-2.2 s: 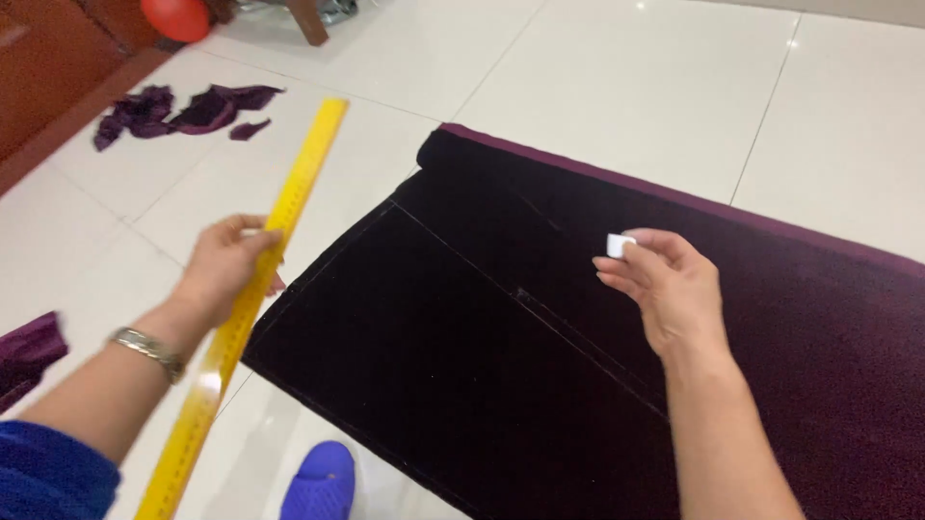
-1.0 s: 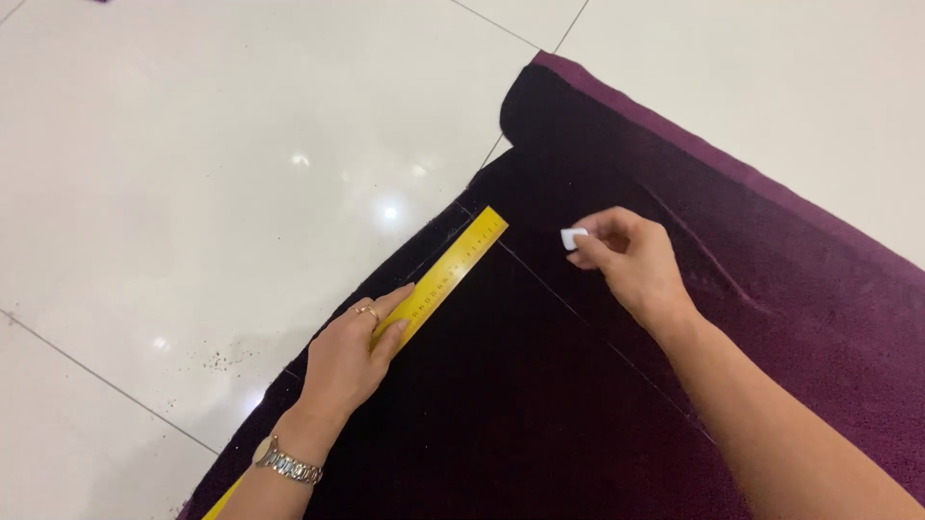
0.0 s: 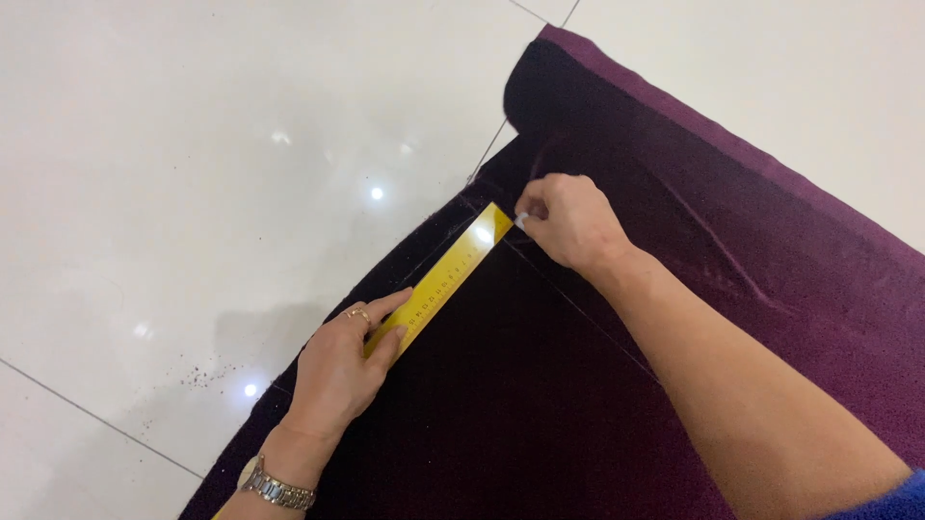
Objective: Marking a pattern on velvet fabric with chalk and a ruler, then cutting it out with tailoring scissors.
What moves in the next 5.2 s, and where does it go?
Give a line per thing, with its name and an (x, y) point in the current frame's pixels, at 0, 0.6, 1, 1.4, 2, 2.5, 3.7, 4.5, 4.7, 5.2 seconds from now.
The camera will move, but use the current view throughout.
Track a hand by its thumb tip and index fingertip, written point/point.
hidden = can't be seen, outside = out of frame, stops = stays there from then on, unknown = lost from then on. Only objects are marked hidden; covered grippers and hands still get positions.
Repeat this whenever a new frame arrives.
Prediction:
yellow ruler: (366, 350) (367, 348) (534, 399) (645, 380) (658, 367) (635, 355) (638, 347) (561, 285) (566, 291) (605, 321)
white tailor's chalk: (522, 220) outside outside (788, 500) (795, 511) (797, 515) (737, 385) (473, 173) (505, 205) (856, 510)
left hand: (394, 338)/(407, 300) (335, 259)/(323, 255) (416, 285)/(418, 280) (448, 211)/(432, 195) (468, 192)/(464, 187) (445, 187)/(438, 178) (539, 268)/(499, 216) (545, 291)/(490, 223) (547, 287)/(489, 218) (548, 280)/(492, 201)
right hand: (533, 223)/(524, 215) outside outside (805, 507)/(804, 513) (810, 519)/outside outside (750, 396)/(756, 389) (480, 171)/(475, 162) (509, 197)/(507, 192) (863, 512)/(861, 515)

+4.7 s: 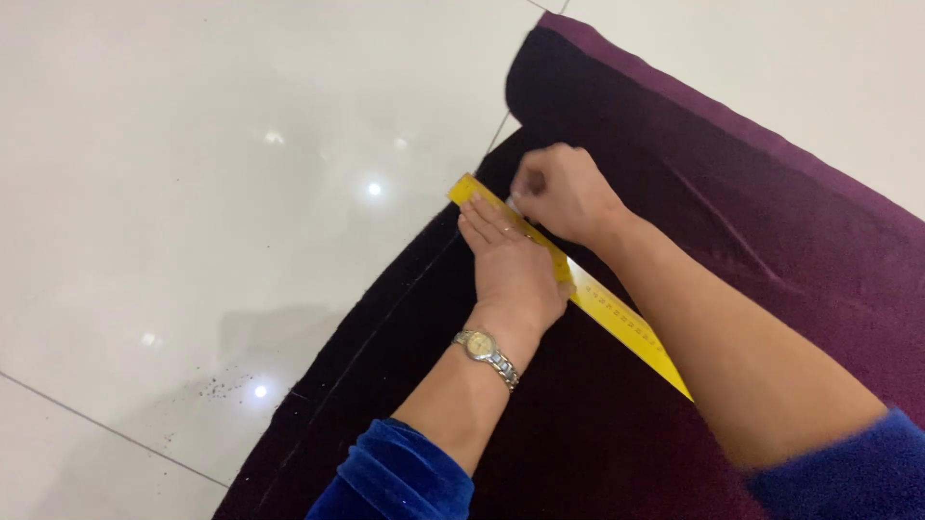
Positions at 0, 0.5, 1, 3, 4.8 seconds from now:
yellow ruler: (582, 289) (622, 317) (732, 379) outside hidden
white tailor's chalk: (515, 204) (879, 493) outside outside hidden
left hand: (562, 285)/(500, 218) (563, 279)/(502, 201) (697, 366)/(708, 353) outside outside
right hand: (521, 196)/(518, 192) (887, 496)/(884, 499) outside outside outside

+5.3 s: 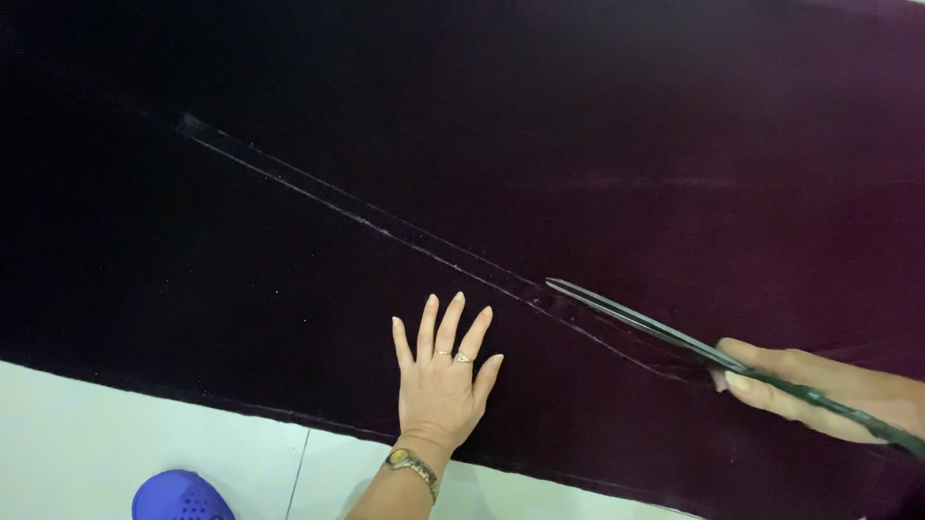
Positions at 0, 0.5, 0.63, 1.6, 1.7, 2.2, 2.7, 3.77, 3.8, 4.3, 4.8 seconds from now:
green-handled tailoring scissors: (727, 363) (752, 368) (734, 373) (646, 350) (645, 351) (645, 345) (606, 331) (565, 311) (564, 313) (539, 298) (537, 272)
left hand: (500, 355)/(490, 309) (497, 354)/(488, 310) (497, 356)/(487, 311) (492, 359)/(481, 312) (491, 358)/(482, 312) (491, 359)/(481, 312) (488, 357)/(479, 311) (485, 359)/(475, 313) (485, 360)/(475, 313) (344, 300)/(303, 256) (310, 264)/(274, 221)
right hand: (725, 386)/(729, 409) (745, 390)/(769, 407) (729, 398)/(749, 413) (625, 360)/(648, 384) (624, 360)/(654, 383) (630, 358)/(654, 379) (586, 340)/(621, 360) (545, 323)/(585, 338) (543, 323)/(586, 338) (532, 291)/(556, 325) (525, 290)/(562, 310)

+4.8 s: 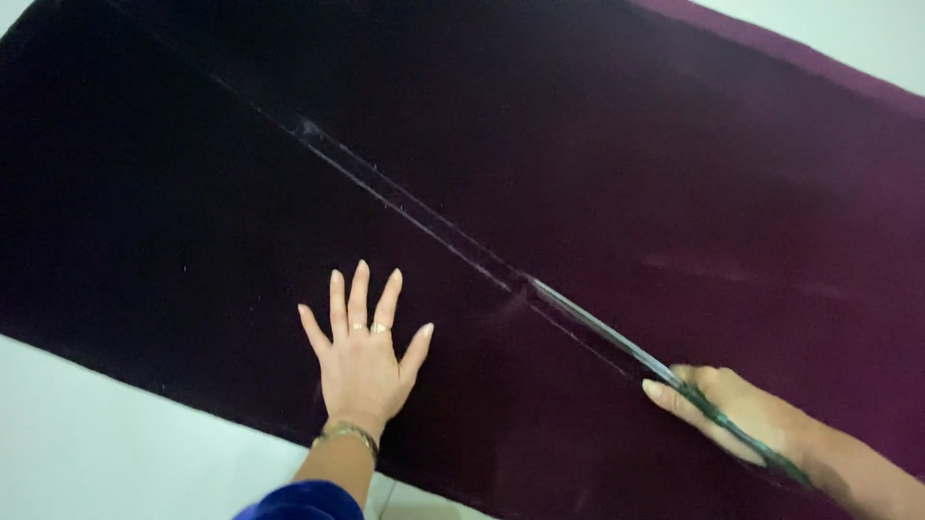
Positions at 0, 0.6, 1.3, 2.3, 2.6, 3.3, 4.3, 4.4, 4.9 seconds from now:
green-handled tailoring scissors: (675, 381) (610, 355) (626, 362) (571, 322) (541, 302) (496, 278) (444, 245) (448, 247) (410, 224)
left hand: (431, 327)/(396, 274) (409, 329)/(374, 271) (408, 332)/(370, 272) (410, 330)/(370, 272) (411, 333)/(371, 272) (402, 327)/(362, 274) (407, 331)/(363, 275) stops
right hand: (646, 388)/(682, 415) (586, 363)/(616, 386) (609, 377)/(631, 396) (549, 335)/(572, 349) (517, 294)/(507, 328) (479, 290)/(509, 303) (417, 252)/(455, 268) (419, 252)/(460, 271) (381, 230)/(424, 260)

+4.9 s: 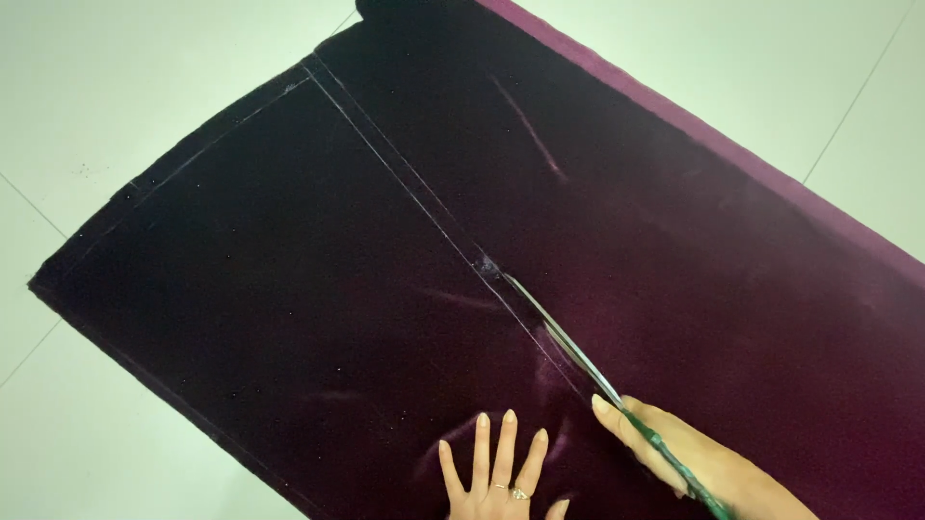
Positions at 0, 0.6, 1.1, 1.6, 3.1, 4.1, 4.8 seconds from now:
green-handled tailoring scissors: (622, 406) (619, 399) (585, 362) (587, 364) (512, 278) (506, 261) (490, 247)
left hand: (571, 496)/(544, 431) (573, 496)/(542, 431) (571, 498)/(542, 428) (565, 501)/(542, 431) (411, 357)/(369, 305) stops
right hand: (586, 399)/(633, 452) (590, 408)/(629, 439) (551, 356)/(592, 397) (551, 358)/(585, 392) (482, 292)/(477, 273) (491, 270)/(505, 302) (468, 246)/(492, 275)

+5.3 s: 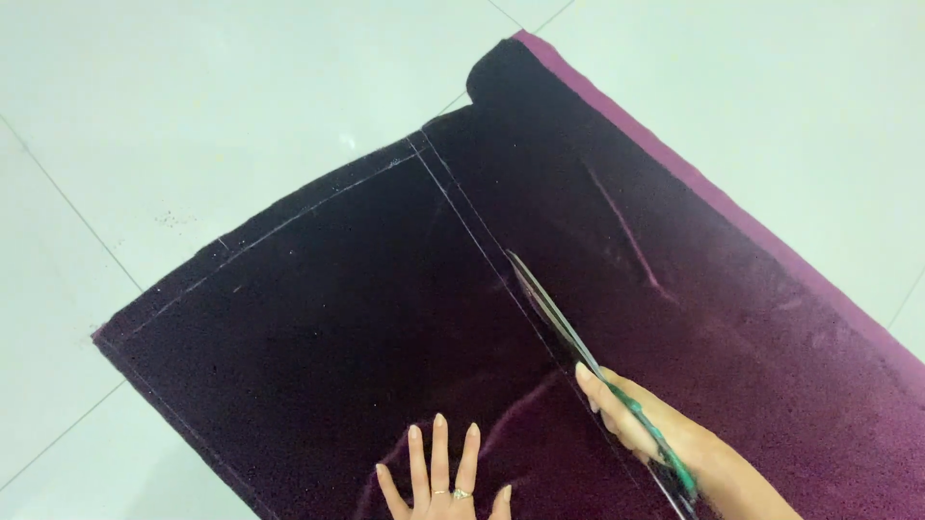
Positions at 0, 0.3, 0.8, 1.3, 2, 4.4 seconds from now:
green-handled tailoring scissors: (600, 374) (576, 344) (581, 346) (552, 313) (530, 282) (493, 220)
right hand: (577, 371)/(602, 407) (550, 334)/(577, 370) (547, 334)/(581, 372) (521, 303)/(539, 343) (496, 266)/(514, 296) (461, 207)/(491, 247)

